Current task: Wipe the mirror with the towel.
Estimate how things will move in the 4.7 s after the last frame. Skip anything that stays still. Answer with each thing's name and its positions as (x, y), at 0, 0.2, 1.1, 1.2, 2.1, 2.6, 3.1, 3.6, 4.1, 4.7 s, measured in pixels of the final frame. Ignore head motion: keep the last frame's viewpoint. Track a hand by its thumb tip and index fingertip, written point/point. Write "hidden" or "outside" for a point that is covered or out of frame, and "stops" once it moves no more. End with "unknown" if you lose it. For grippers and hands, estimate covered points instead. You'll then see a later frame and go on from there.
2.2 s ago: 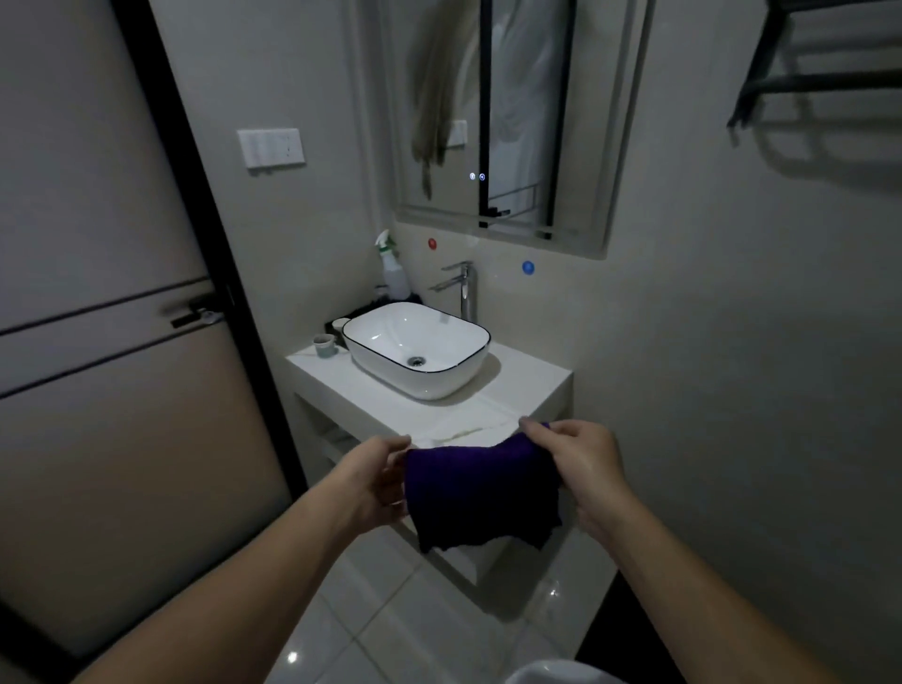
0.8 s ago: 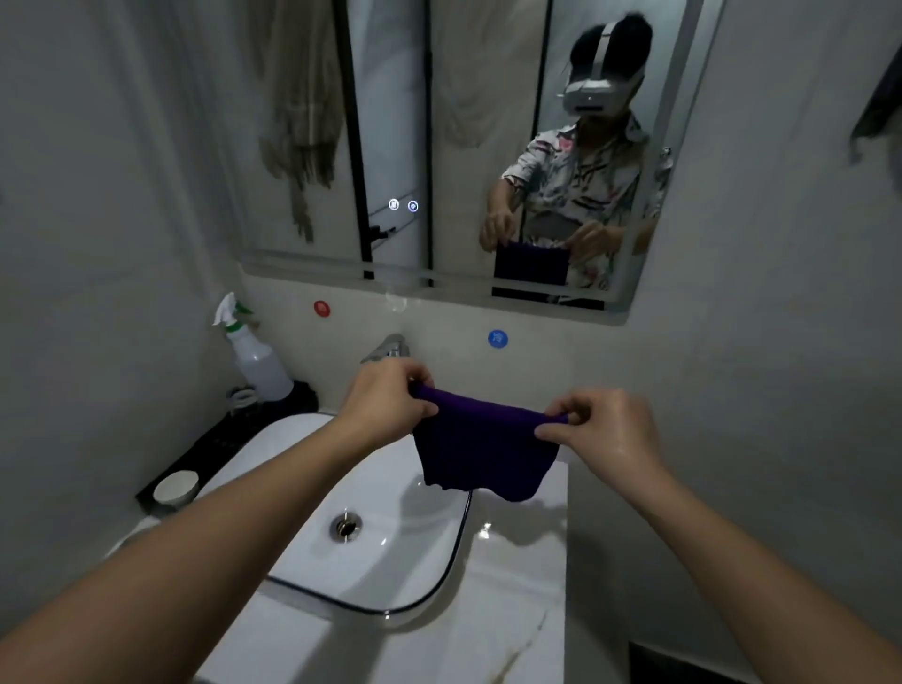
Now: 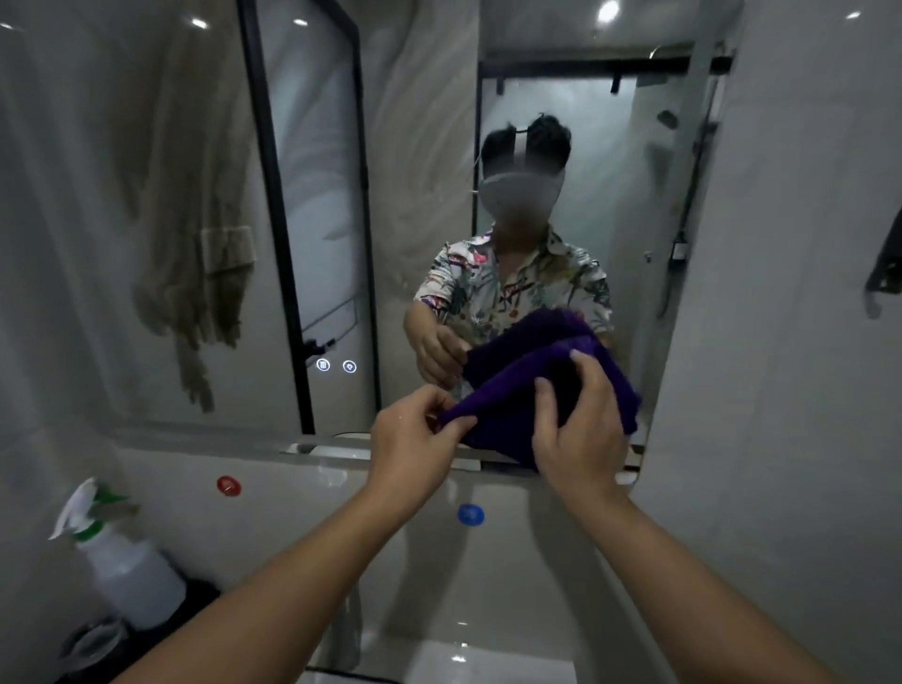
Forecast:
dark purple towel: (533, 406) (534, 388) (563, 408) (521, 450) (318, 428) (167, 360) (172, 372) (80, 90) outside outside
left hand: (474, 415)/(460, 416) (425, 460)/(415, 430) (416, 474)/(401, 428) (413, 475)/(398, 426) (207, 450)/(209, 441) (107, 387)/(96, 370) (45, 303)/(47, 295) outside outside (29, 29)/outside
right hand: (543, 378)/(573, 350) (474, 395)/(499, 335) (508, 407)/(559, 362) (477, 483)/(465, 431) (301, 463)/(274, 424) (146, 397)/(113, 352) (145, 414)/(104, 376) (17, 128)/(8, 31) outside outside

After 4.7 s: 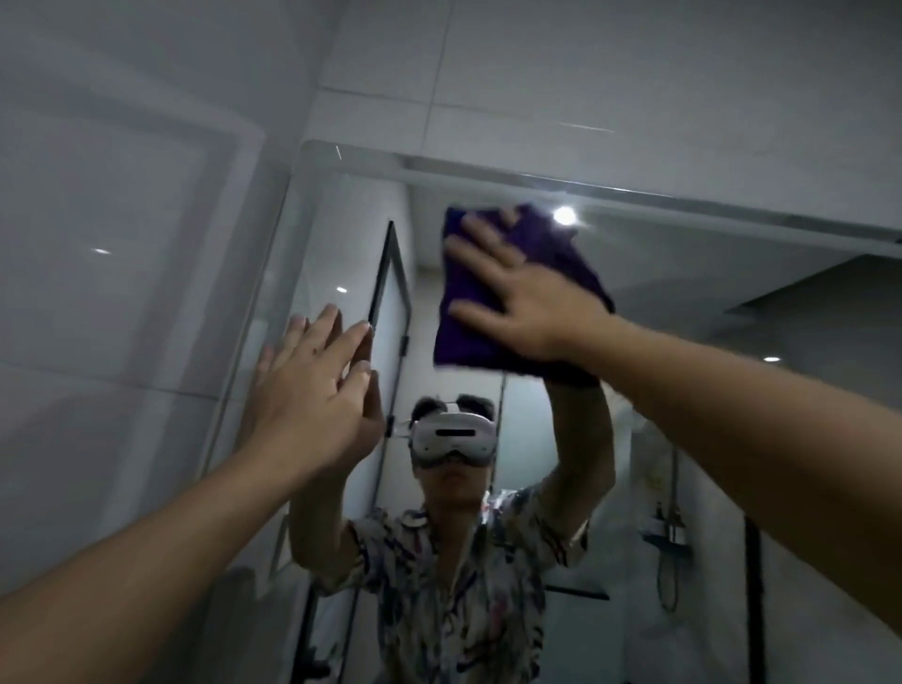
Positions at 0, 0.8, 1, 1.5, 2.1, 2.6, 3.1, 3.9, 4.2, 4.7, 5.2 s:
dark purple towel: (519, 296) (539, 483) (538, 511) (641, 376) (692, 530) (789, 628) outside outside outside outside outside
left hand: (365, 358)/(363, 311) (418, 476)/(426, 420) (403, 535)/(413, 475) (481, 458)/(479, 403) (603, 417)/(604, 368) (684, 479)/(684, 425) (753, 548)/(736, 474) (814, 520)/(789, 440) (778, 497)/(754, 420) (705, 511)/(675, 425) (868, 601)/(855, 519)
right hand: (454, 303)/(451, 232) (473, 525)/(463, 429) (441, 536)/(472, 443) (581, 395)/(571, 319) (655, 566)/(610, 485) (723, 674)/(698, 568) (878, 365)/(900, 308) outside outside (850, 365)/(883, 312) outside

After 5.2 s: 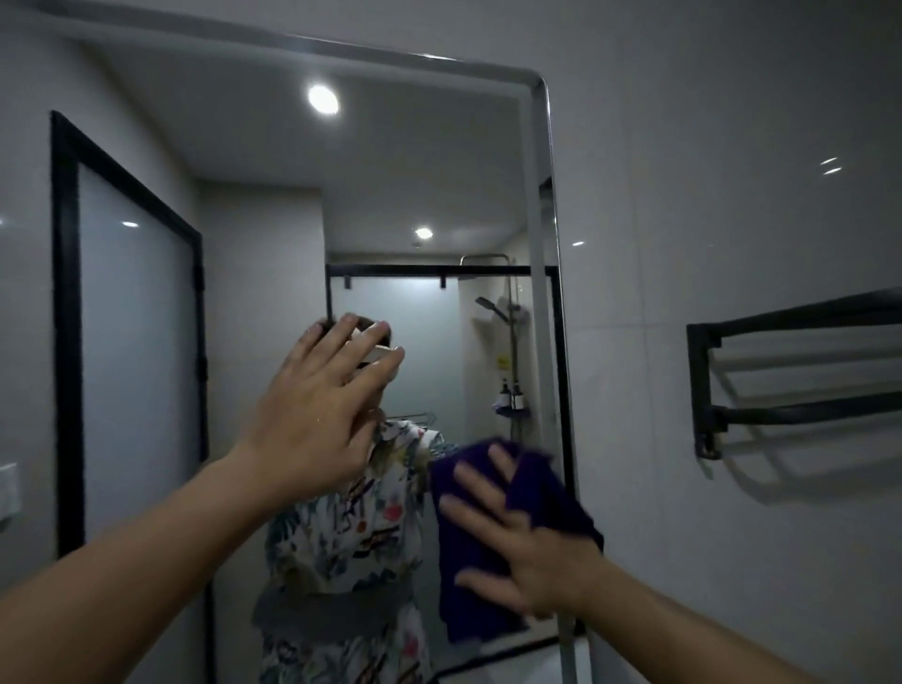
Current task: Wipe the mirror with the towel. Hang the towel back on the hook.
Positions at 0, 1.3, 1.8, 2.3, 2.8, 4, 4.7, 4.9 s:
dark purple towel: (510, 536) (272, 440) outside outside outside hidden hidden hidden
left hand: (376, 419)/(393, 352) (56, 406)/(42, 322) outside outside outside unknown
right hand: (462, 571)/(448, 491) (227, 495)/(192, 413) outside outside outside unknown

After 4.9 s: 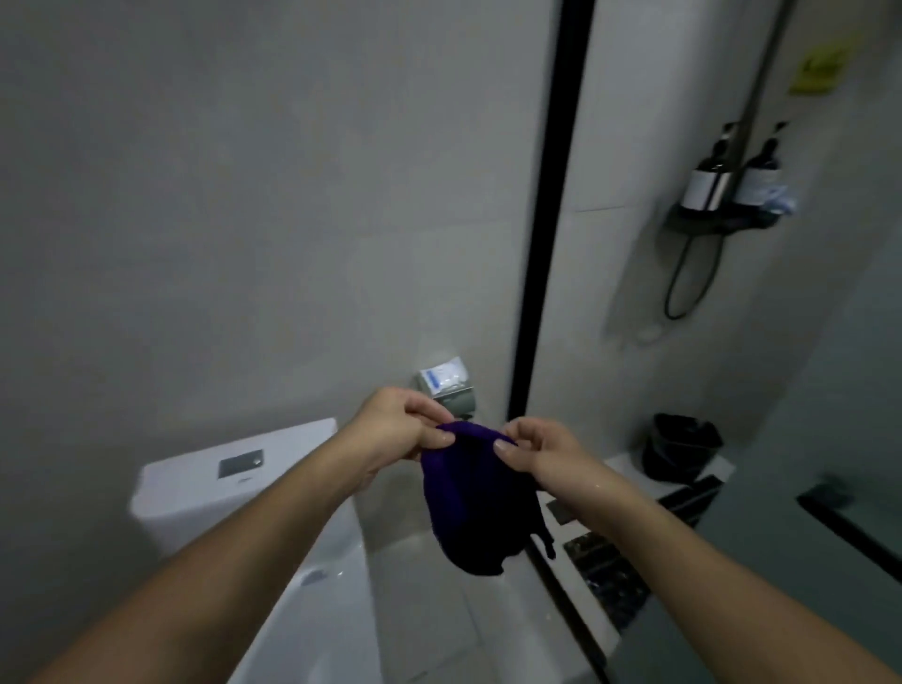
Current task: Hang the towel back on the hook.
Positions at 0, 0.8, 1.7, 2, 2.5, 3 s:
dark purple towel: (479, 496) (620, 291) (896, 255) outside outside outside
left hand: (448, 444)/(451, 424) (623, 259)/(626, 255) outside outside outside outside
right hand: (493, 446)/(498, 455) (658, 261)/(651, 269) outside outside outside outside

